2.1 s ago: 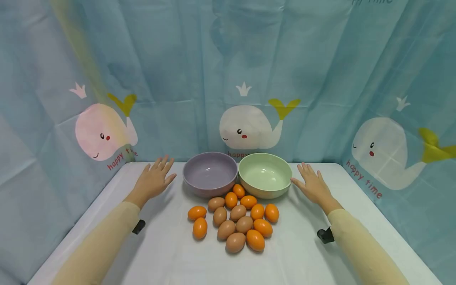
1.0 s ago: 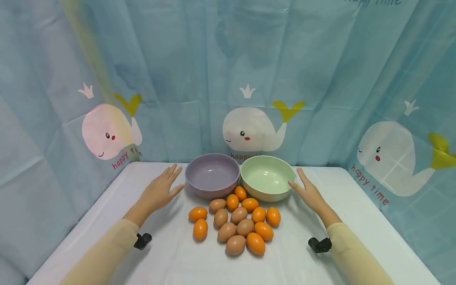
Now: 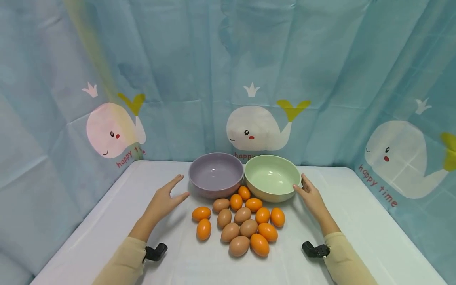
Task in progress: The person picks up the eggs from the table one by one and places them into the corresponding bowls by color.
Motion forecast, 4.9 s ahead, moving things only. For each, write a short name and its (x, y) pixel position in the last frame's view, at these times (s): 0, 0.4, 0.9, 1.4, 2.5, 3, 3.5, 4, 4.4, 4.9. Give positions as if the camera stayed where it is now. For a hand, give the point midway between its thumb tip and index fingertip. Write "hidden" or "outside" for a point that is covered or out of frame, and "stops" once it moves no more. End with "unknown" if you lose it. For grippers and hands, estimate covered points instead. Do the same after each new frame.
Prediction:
orange egg: (202, 214) (202, 214) (202, 214) (202, 214) (202, 214) (202, 213) (201, 214) (200, 208) (198, 203) (202, 195)
left hand: (179, 186) (182, 191) (184, 193) (190, 198) (197, 210) (198, 212) (197, 212) (195, 207) (194, 202) (198, 194)

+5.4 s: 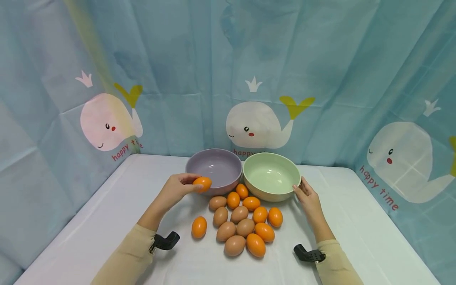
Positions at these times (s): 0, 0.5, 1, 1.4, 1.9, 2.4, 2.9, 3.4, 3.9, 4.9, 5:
orange egg: (202, 184) (208, 174) (210, 169) (213, 168) (217, 169) (217, 171) (218, 172) (218, 175) stops
left hand: (197, 183) (203, 172) (205, 167) (208, 165) (212, 167) (213, 170) (214, 171) stops

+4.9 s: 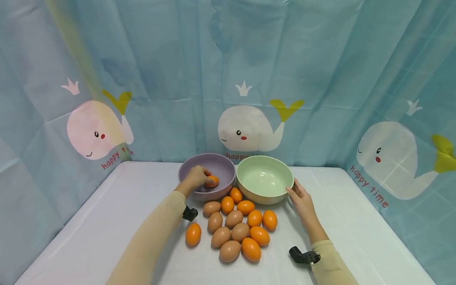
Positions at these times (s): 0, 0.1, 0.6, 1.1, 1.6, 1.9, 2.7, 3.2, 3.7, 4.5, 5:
orange egg: (193, 234) (193, 234) (193, 234) (193, 234) (193, 234) (193, 234) (193, 234) (194, 235) (195, 235) (194, 226) (194, 198)
left hand: (207, 181) (207, 179) (205, 172) (194, 188) (188, 200) (187, 206) (189, 225) (192, 230) (193, 233) (192, 224) (191, 197)

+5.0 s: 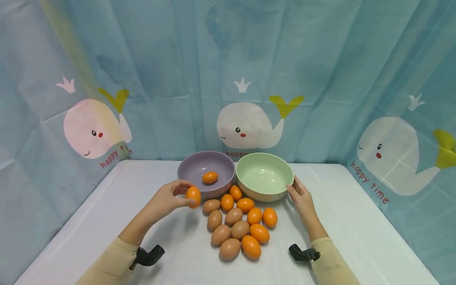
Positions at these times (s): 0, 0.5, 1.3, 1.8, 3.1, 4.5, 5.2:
orange egg: (193, 197) (196, 180) (203, 166) (205, 163) (208, 166) (210, 174) (210, 173)
left hand: (190, 196) (192, 177) (199, 163) (201, 160) (204, 163) (207, 173) (206, 160)

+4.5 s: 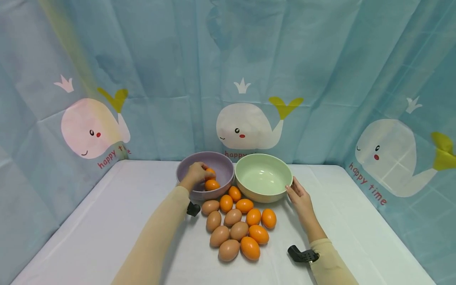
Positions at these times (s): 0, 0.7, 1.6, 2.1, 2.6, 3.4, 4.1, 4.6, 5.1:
left hand: (206, 174) (205, 161) (196, 206) (209, 223) (215, 232) (217, 236) stops

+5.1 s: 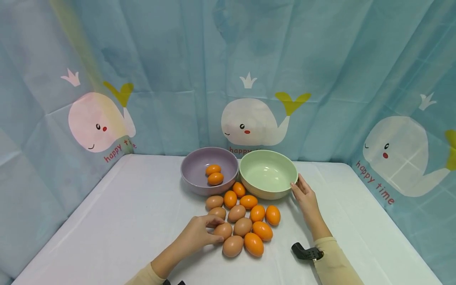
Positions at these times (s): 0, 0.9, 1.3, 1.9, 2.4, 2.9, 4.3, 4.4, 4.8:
brown egg: (222, 233) (228, 200) (239, 189) (252, 178) (262, 173) (268, 173) (266, 173) (267, 174) (267, 178)
left hand: (220, 234) (224, 200) (236, 189) (249, 178) (260, 173) (266, 172) (264, 173) (265, 174) (265, 179)

